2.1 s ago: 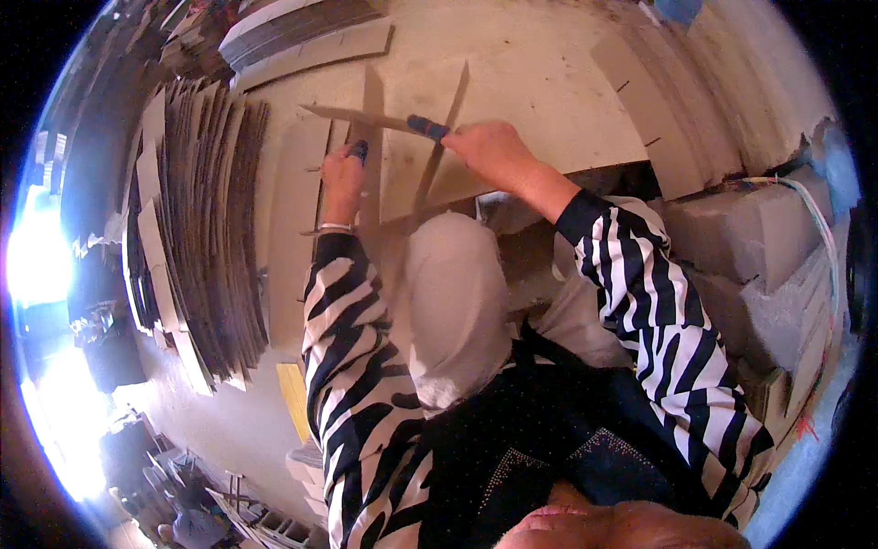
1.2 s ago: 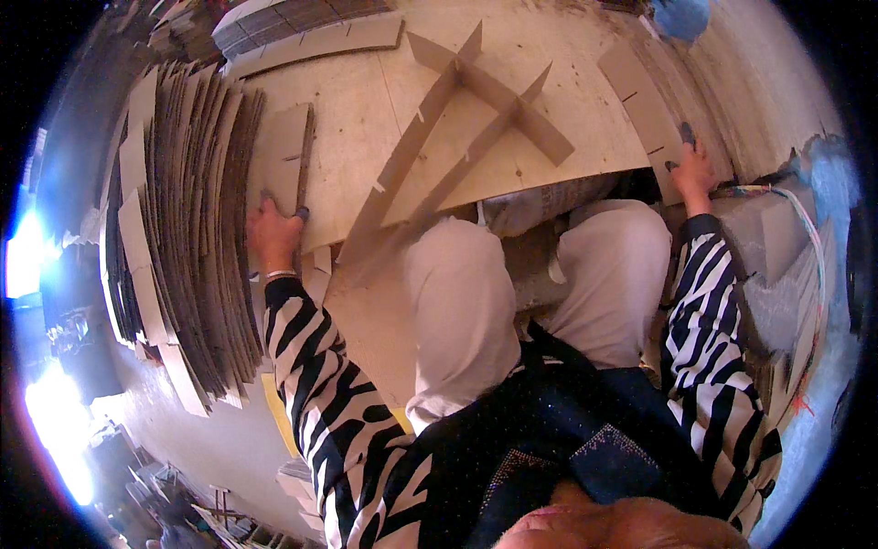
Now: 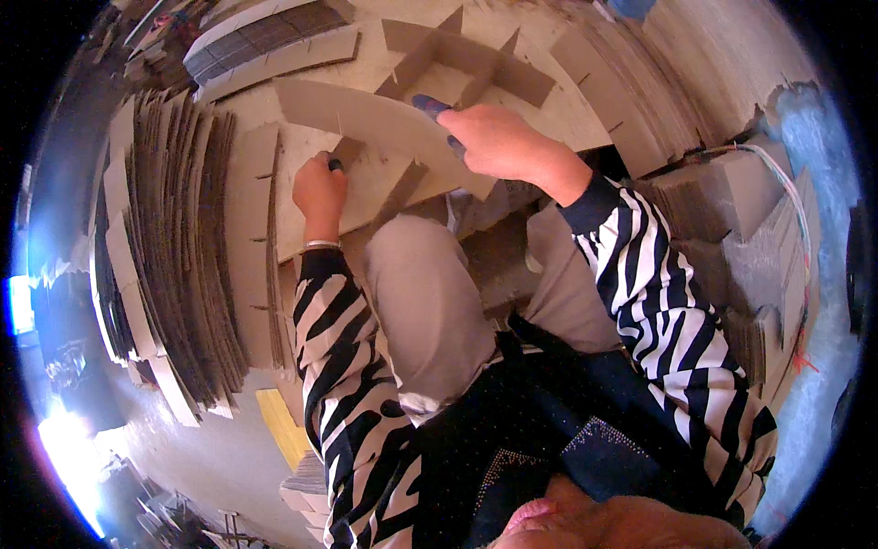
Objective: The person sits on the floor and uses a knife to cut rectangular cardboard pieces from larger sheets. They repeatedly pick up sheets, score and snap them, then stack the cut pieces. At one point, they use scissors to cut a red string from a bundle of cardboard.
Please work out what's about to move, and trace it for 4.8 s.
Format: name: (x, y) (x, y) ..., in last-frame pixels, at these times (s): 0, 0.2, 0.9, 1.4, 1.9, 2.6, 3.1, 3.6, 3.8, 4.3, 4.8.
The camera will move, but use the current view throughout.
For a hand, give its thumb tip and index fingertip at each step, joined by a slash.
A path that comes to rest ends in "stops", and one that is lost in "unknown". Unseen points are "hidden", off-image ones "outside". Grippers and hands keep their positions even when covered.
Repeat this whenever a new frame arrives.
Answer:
long slotted cardboard strip: (350, 147) (355, 144) (369, 115) (394, 107) (354, 138) (358, 133) (369, 132) (381, 120) (432, 138) (164, 152) (125, 240)
long slotted cardboard strip: (409, 181) (409, 181) (409, 181) (409, 181) (409, 181) (409, 181) (409, 181) (448, 154) (458, 139) (144, 176) hidden
short slotted cardboard strip: (468, 56) (468, 56) (468, 56) (468, 56) (468, 56) (468, 56) (468, 56) (458, 72) (439, 76) hidden hidden
short slotted cardboard strip: (388, 126) (381, 114) (387, 132) (387, 199) (387, 199) (387, 199) (387, 199) (401, 187) hidden hidden hidden
short slotted cardboard strip: hidden hidden (612, 101) (612, 101) (598, 85) (406, 94) (417, 103) (430, 123) (441, 123) hidden hidden
short slotted cardboard strip: hidden hidden hidden hidden hidden hidden hidden (531, 106) (488, 124) (459, 112) (448, 95)
left hand: (331, 170)/(328, 165) (337, 168)/(332, 164) (338, 166)/(332, 161) (349, 147)/(335, 121) (329, 172)/(324, 161) (339, 159)/(337, 153) (351, 154)/(347, 144) (354, 152)/(334, 137) (437, 161)/(417, 132) (176, 216)/(147, 179) (166, 281)/(149, 259)
right hand: (466, 140)/(449, 120) (456, 136)/(438, 116) (463, 162)/(450, 148) (552, 113)/(553, 87) (610, 105)/(605, 84) (472, 111)/(457, 88) (470, 121)/(460, 105) (544, 117)/(541, 98) (495, 121)/(496, 107) (501, 128)/(494, 110) (509, 140)/(498, 118)

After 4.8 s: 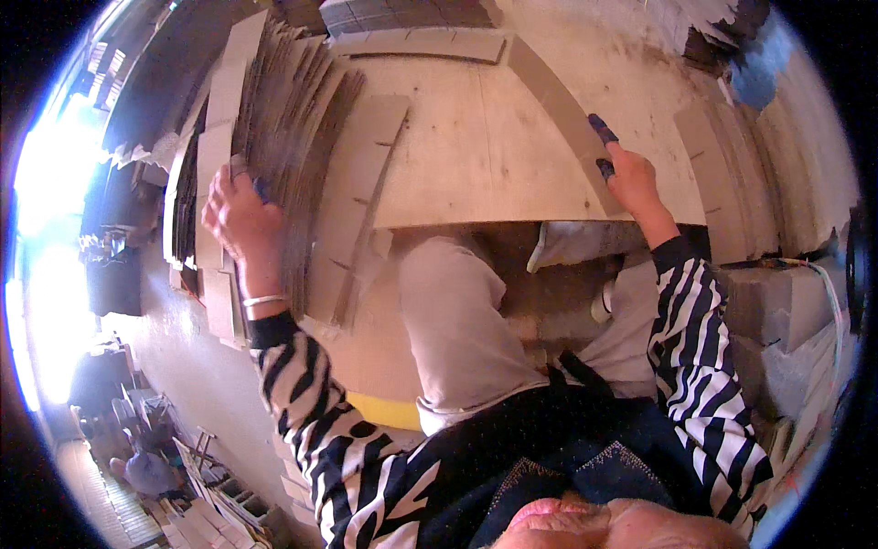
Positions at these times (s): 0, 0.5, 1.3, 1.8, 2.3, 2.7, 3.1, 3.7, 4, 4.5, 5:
long slotted cardboard strip: (222, 151) (212, 167) hidden hidden hidden hidden hidden hidden hidden hidden hidden
short slotted cardboard strip: (569, 117) (536, 141) (559, 155) (539, 151) (547, 158) (614, 141) (654, 155) stops
long slotted cardboard strip: (354, 206) (353, 211) (503, 221) (509, 221) (519, 221) (556, 203) (572, 223) (572, 223) (572, 223) (572, 223) (550, 223)
long slotted cardboard strip: hidden hidden (344, 217) (356, 209) (440, 203) (490, 177) (494, 172) (476, 179) (500, 178) (489, 186) (524, 182)
short slotted cardboard strip: hidden hidden hidden hidden (704, 186) (704, 186) (690, 191) (570, 110) (624, 108) (555, 187) (538, 174)
left hand: (257, 199)/(247, 174) (381, 196)/(371, 188) (463, 186)/(450, 170) (378, 204)/(373, 192) (423, 182)/(423, 174) (455, 163)/(454, 150) (412, 262)/(403, 237) (458, 203)/(449, 182) (482, 205)/(473, 180) (477, 199)/(473, 187) (511, 204)/(508, 191)
right hand: (614, 174)/(609, 151) (584, 191)/(576, 175) (564, 187)/(552, 168) (558, 187)/(544, 175) (544, 192)/(524, 175) (588, 172)/(580, 157) (705, 225)/(719, 210) (611, 153)/(614, 139) (646, 141)/(648, 137) (597, 206)/(588, 188) (591, 222)/(581, 207)

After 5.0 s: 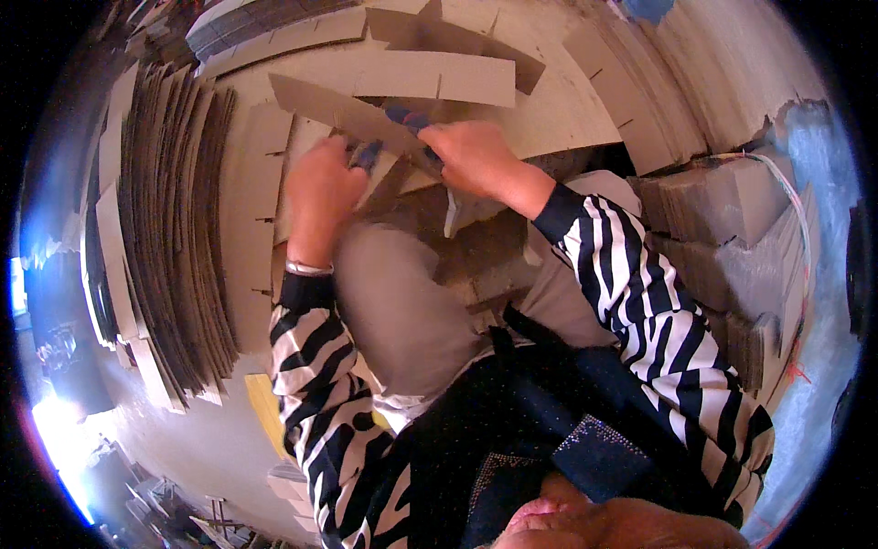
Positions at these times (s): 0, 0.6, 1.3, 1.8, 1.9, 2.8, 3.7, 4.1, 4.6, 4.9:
short slotted cardboard strip: (460, 38) (460, 38) (460, 38) (460, 38) (460, 38) (460, 38) (460, 38) (531, 8) outside hidden
long slotted cardboard strip: (398, 172) (426, 141) (426, 141) (426, 141) (426, 141) (426, 141) (426, 141) (433, 137) (396, 95) (73, 257)
long slotted cardboard strip: (359, 137) (333, 146) (351, 128) (356, 115) (359, 111) (374, 103) (384, 100) (429, 115) (389, 97) hidden
short slotted cardboard strip: (370, 124) (362, 138) (376, 132) (383, 154) (383, 154) (383, 154) (383, 154) hidden hidden hidden
short slotted cardboard strip: (412, 74) (412, 74) (412, 74) (400, 69) (399, 62) (436, 69) (464, 77) (462, 78) hidden hidden
short slotted cardboard strip: hidden hidden hidden hidden hidden hidden (613, 96) (613, 96) (623, 89) (614, 27)
left hand: (351, 167)/(346, 154) (315, 171)/(310, 156) (337, 159)/(335, 151) (348, 139)/(336, 129) (348, 136)/(335, 126) (355, 125)/(348, 122) (340, 121)/(324, 106) (421, 134)/(410, 99) (362, 93)/(335, 58) (94, 191)/(75, 148)
right hand: (448, 154)/(431, 141) (445, 172)/(427, 161) (448, 167)/(433, 157) (460, 67)/(444, 48) (459, 58)/(442, 37) (474, 105)/(461, 93) (500, 79)/(495, 70) (483, 92)/(480, 94) (647, 119)/(649, 98) (645, 74)/(650, 57)

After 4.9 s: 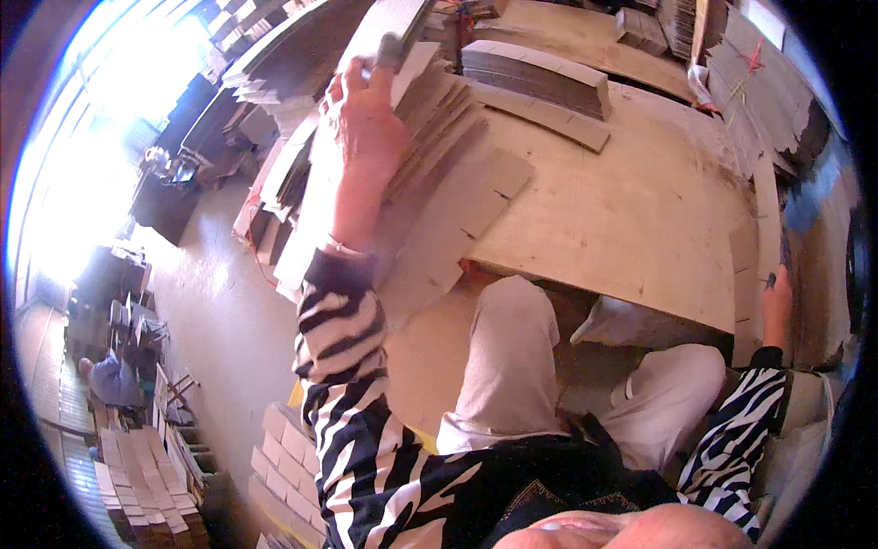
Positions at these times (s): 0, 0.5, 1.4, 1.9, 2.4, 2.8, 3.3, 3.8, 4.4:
long slotted cardboard strip: (350, 130) (348, 154) (400, 131) hidden hidden hidden hidden hidden hidden
short slotted cardboard strip: (768, 233) (652, 211) (596, 188) (609, 219) (624, 215) (599, 212) (655, 210) (675, 202) (675, 202)
long slotted cardboard strip: hidden (445, 235) (529, 243) (583, 280) (589, 274) (580, 271) (598, 259) stops
long slotted cardboard strip: hidden hidden (533, 232) (533, 232) (519, 262) (540, 242) (588, 227) (581, 226) (565, 221)
short slotted cardboard strip: hidden hidden hidden hidden hidden (746, 286) (746, 286) (747, 284) (605, 214)
left hand: (391, 111)/(400, 71) (409, 160)/(404, 132) (543, 234)/(544, 226) (586, 249)/(589, 246) (518, 278)/(517, 263) (538, 217)/(543, 218) (547, 224)/(554, 208) (505, 269)/(509, 254) (548, 229)/(547, 221)
right hand: (775, 284)/(785, 269) (681, 239)/(682, 216) (622, 248)/(620, 241) (626, 259)/(619, 245) (639, 261)/(636, 246) (622, 261)/(616, 247) (667, 253)/(668, 239) (754, 318)/(765, 303) (631, 245)/(632, 225)

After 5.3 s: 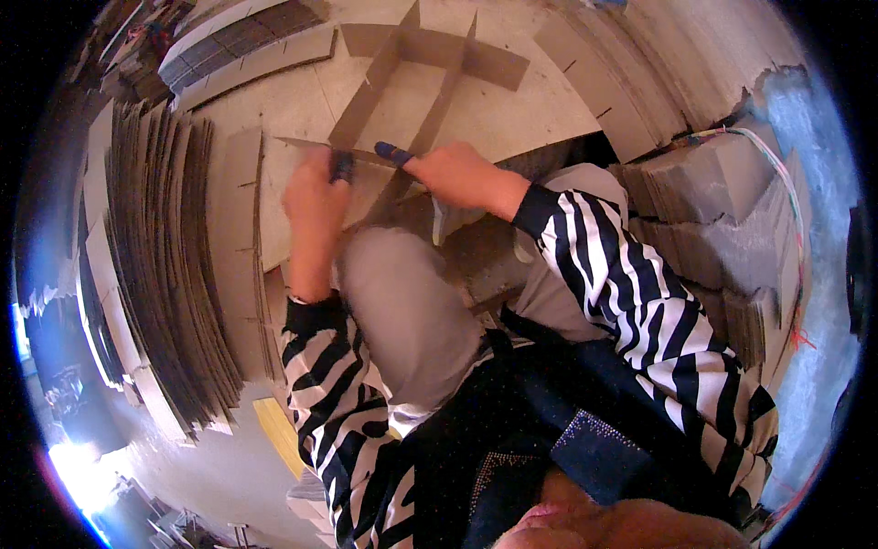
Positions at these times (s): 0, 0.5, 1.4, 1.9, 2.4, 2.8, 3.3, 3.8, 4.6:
short slotted cardboard strip: (436, 49) (436, 49) (436, 49) (436, 49) (436, 49) (436, 49) (377, 58) (357, 73) hidden
long slotted cardboard strip: (418, 144) (418, 144) (418, 144) (418, 144) (418, 144) (379, 144) (396, 153) (387, 169) (94, 278)
long slotted cardboard strip: (347, 130) (343, 106) (308, 144) (308, 151) (308, 149) (307, 146) (371, 143) (378, 171) hidden
short slotted cardboard strip: (368, 159) (328, 201) (328, 201) (328, 201) (328, 201) (328, 201) hidden hidden hidden
short slotted cardboard strip: (587, 85) (577, 84) (357, 87) (352, 89) (334, 109) (359, 128) (383, 112) hidden hidden
short slotted cardboard strip: hidden hidden (378, 39) (350, 48) (327, 77) (488, 51) (454, 94) (408, 108) (388, 106)
left hand: (335, 180)/(334, 155) (311, 147)/(300, 119) (289, 170)/(287, 165) (296, 169)/(292, 165) (302, 168)/(292, 163) (353, 153)/(357, 127) (376, 161)/(360, 144) (385, 163)/(368, 138) (117, 330)/(104, 301)
right hand: (429, 184)/(410, 170) (592, 113)/(605, 91) (428, 59)/(440, 39) (420, 79)/(414, 59) (401, 97)/(394, 81) (500, 33)/(510, 20) (464, 92)/(467, 69) (441, 121)/(438, 103) (440, 136)/(431, 124)

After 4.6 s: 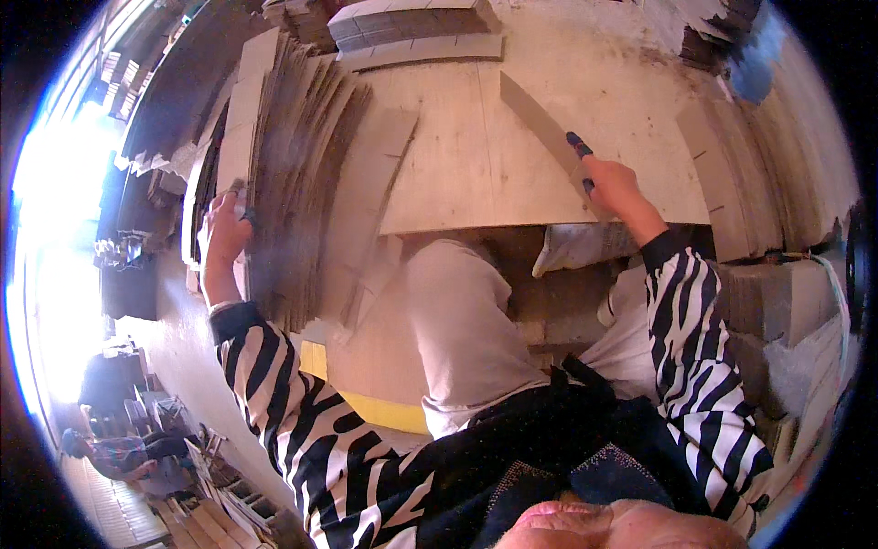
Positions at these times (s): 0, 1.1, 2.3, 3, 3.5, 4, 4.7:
short slotted cardboard strip: (556, 140) (518, 136) (516, 143) (567, 138) (614, 141) stops
long slotted cardboard strip: (364, 206) (482, 205) (500, 217) (524, 198) (537, 200) stops
long slotted cardboard strip: hidden (365, 205) (376, 192) (462, 182) (497, 173) (498, 168) (484, 173)
short slotted cardboard strip: hidden (717, 183) (717, 183) (717, 183) (717, 183) (638, 105) (556, 172)
left hand: (236, 226)/(233, 196) (485, 178)/(486, 178) (390, 187)/(387, 178) (464, 149)/(460, 133) (408, 249)/(413, 234) (462, 199)/(462, 189) (468, 192)/(464, 182)
right hand: (592, 182)/(587, 169) (553, 178)/(538, 167) (559, 185)/(544, 170) (575, 172)/(564, 161) (724, 216)/(736, 202) (641, 123)/(645, 118) (554, 162)/(549, 136)

